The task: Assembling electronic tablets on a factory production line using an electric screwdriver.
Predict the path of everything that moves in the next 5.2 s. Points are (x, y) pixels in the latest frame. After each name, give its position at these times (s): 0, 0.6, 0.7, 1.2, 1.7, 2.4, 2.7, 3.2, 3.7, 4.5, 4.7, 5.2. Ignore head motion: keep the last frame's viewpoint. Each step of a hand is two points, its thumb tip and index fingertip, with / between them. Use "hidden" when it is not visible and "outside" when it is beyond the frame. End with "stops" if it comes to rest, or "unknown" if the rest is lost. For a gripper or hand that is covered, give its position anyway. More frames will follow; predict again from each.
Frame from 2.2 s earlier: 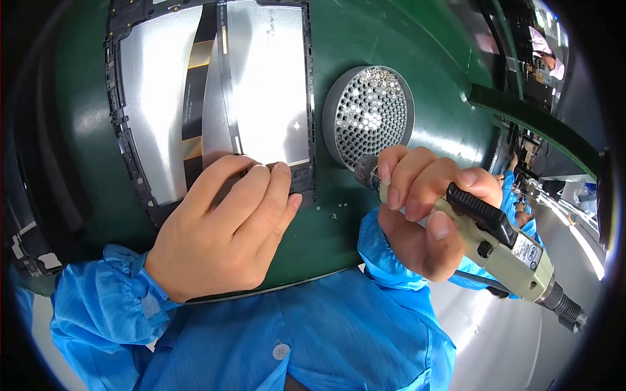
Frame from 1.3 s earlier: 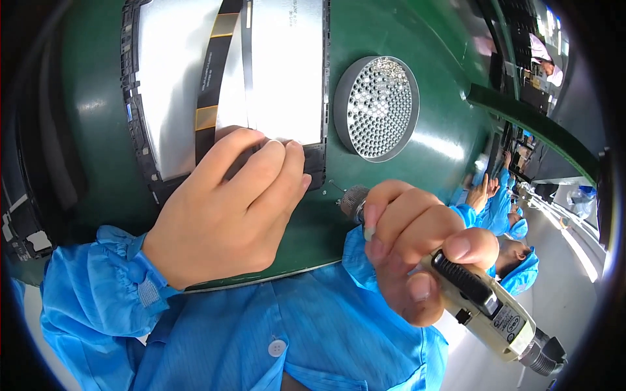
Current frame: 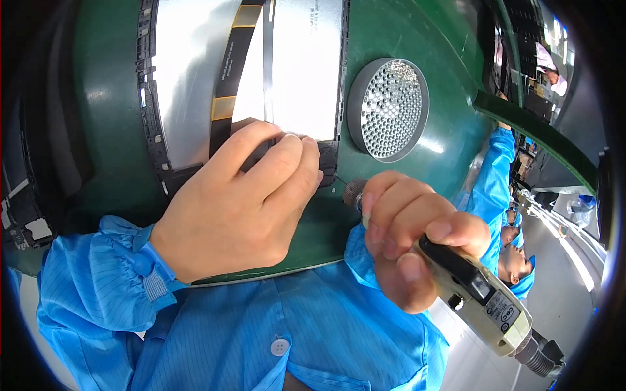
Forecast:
pale green electric screwdriver: (464, 289) (515, 228) (509, 223) (507, 224) (465, 331) (444, 323) (439, 329) (434, 330) (430, 336) (495, 292) (514, 243) (496, 219)
right hand: (405, 272)/(446, 230) (472, 213)/(518, 154) (461, 210)/(504, 148) (454, 208)/(501, 149) (390, 317)/(466, 272) (378, 302)/(432, 255) (375, 306)/(429, 261) (368, 303)/(424, 262) (364, 309)/(420, 272) (453, 286)/(509, 243) (492, 223)/(527, 188) (477, 204)/(501, 177)

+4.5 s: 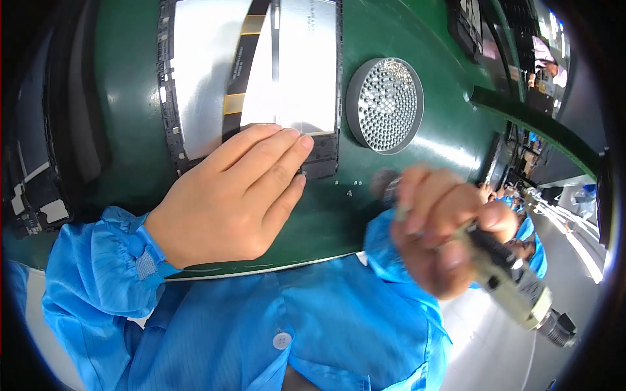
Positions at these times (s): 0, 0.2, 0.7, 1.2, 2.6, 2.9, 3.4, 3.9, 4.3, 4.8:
pale green electric screwdriver: (492, 266) (512, 227) (496, 208) (493, 209) (494, 205) (493, 203) (487, 205) (480, 192) (466, 183) (468, 171)
open tablet with silver back and ribbon cables: (251, 64) (251, 64) (251, 64) (251, 64) (288, 77) (298, 81) (276, 57) hidden hidden hidden
open tablet with silver back and ribbon cables: (467, 24) (467, 24) (467, 24) (467, 24) (467, 24) (467, 24) (467, 24) (467, 24) outside outside
left hand: (276, 192)/(289, 174) (275, 184)/(295, 165) (261, 184)/(277, 165) (262, 183)/(276, 169) (303, 185)/(323, 161) (293, 185)/(310, 168) (213, 195)/(257, 139) outside outside outside
right hand: (450, 264)/(500, 214) (490, 208)/(522, 172) (476, 194)/(499, 167) (473, 196)/(494, 169) (475, 188)/(493, 164) (473, 190)/(491, 160) (461, 180)/(481, 165) (449, 165)/(473, 158) (445, 164)/(461, 155) (448, 155)/(465, 145)

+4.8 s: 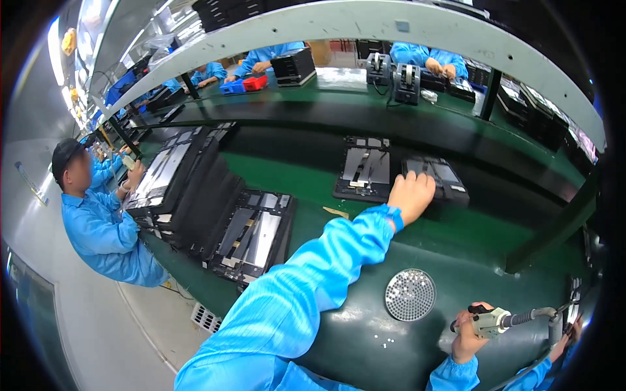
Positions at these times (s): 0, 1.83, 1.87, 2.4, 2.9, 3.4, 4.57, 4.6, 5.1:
pale green electric screwdriver: (487, 322) (492, 315) (493, 314) (495, 317) (488, 317) (486, 318) (481, 291) (480, 290) (467, 301)
open tablet with silver back and ribbon cables: (434, 179) (350, 281) stops
left hand: (421, 195)/(423, 186) (336, 341)/(344, 330) (338, 343)/(348, 334) (351, 332)/(366, 324) (355, 339)/(369, 328) (352, 341)/(359, 332) (347, 336)/(366, 332) (346, 335)/(365, 332) (351, 344)/(374, 332)
right hand: (466, 317)/(479, 304) (468, 311)/(477, 294) (468, 310)/(477, 294) (467, 312)/(477, 295) (464, 313)/(474, 294) (464, 314)/(475, 293) (471, 292)/(479, 262) (468, 292)/(476, 261) (450, 295)/(468, 270)

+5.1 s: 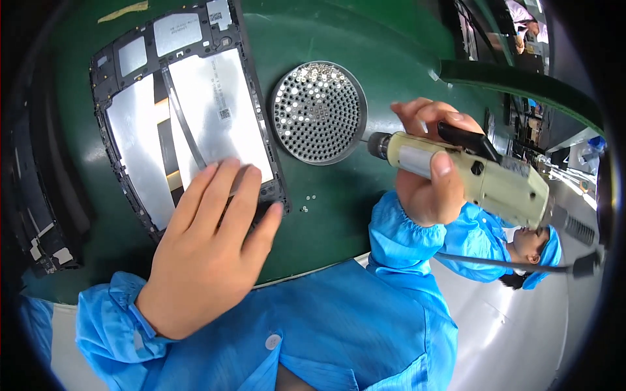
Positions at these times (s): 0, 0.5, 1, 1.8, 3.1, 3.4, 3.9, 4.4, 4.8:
pale green electric screwdriver: (474, 178) (479, 154) (489, 196) (448, 217) (453, 217) (420, 312) (361, 334) (364, 327) (364, 320)
left hand: (251, 244)/(279, 215) (293, 150)/(363, 99) (286, 206)/(277, 150) (236, 236)/(253, 222) (240, 230)/(264, 220) (245, 233)/(264, 219) (254, 239)/(266, 223) (256, 238)/(268, 223) (256, 235)/(269, 220)
right hand: (437, 152)/(463, 103) (444, 137)/(456, 107) (460, 181)/(473, 132) (401, 218)/(429, 149) (414, 213)/(449, 140) (395, 313)/(440, 265) (331, 318)/(352, 289) (334, 310)/(352, 274) (334, 304)/(351, 266)

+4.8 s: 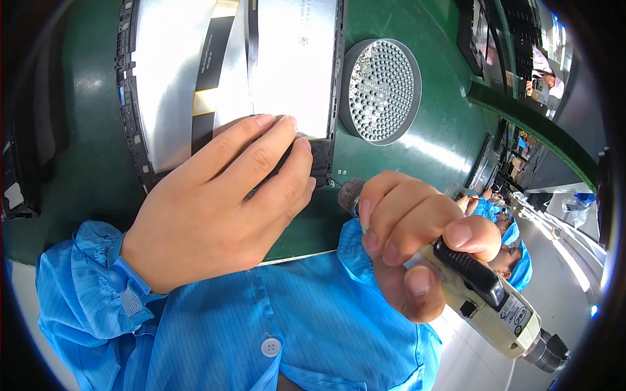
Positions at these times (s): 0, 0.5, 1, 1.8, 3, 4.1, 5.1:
pale green electric screwdriver: (473, 293) (469, 304) (508, 242) (499, 214) (443, 356) (433, 378) (502, 207)
left hand: (274, 198)/(294, 183) (267, 201)/(288, 184) (261, 190)/(293, 175) (251, 191)/(277, 177) (269, 201)/(268, 173) (271, 206)/(273, 165) (244, 206)/(262, 181)
right hand: (412, 285)/(479, 230) (403, 290)/(462, 242) (483, 238)/(526, 182) (456, 192)/(494, 150) (369, 325)/(455, 284) (349, 319)/(418, 289) (483, 197)/(506, 157)

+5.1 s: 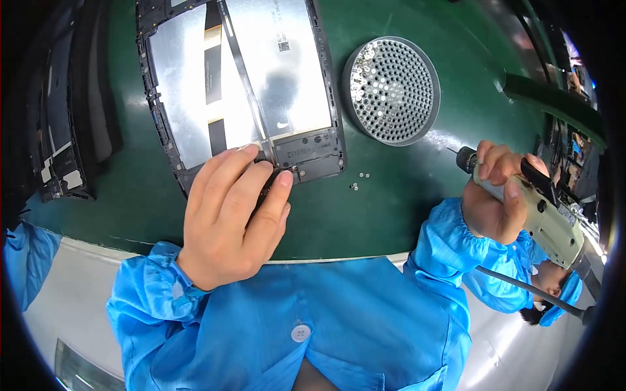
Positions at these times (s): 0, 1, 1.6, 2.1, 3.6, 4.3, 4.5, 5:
pale green electric screwdriver: (536, 210) (536, 207) (537, 203) (542, 216) (514, 200) (536, 161) (537, 164) (541, 163)
open tablet with silver back and ribbon cables: (238, 80) (238, 80) (238, 80) (254, 67) hidden hidden hidden hidden
open tablet with silver back and ribbon cables: hidden hidden hidden hidden outside (252, 30) (259, 53) (255, 64)
left hand: (275, 203)/(288, 181) (281, 212)/(291, 184) (280, 209)/(287, 182) (280, 208)/(290, 181) outside (199, 126)/(206, 83) (222, 179)/(225, 131) (293, 184)/(311, 170)
right hand: (515, 199)/(537, 151) (512, 197)/(533, 149) (514, 193)/(532, 148) (507, 193)/(531, 155) (485, 170)/(511, 153) (519, 149)/(526, 114) (516, 148)/(524, 110) (525, 148)/(520, 98)

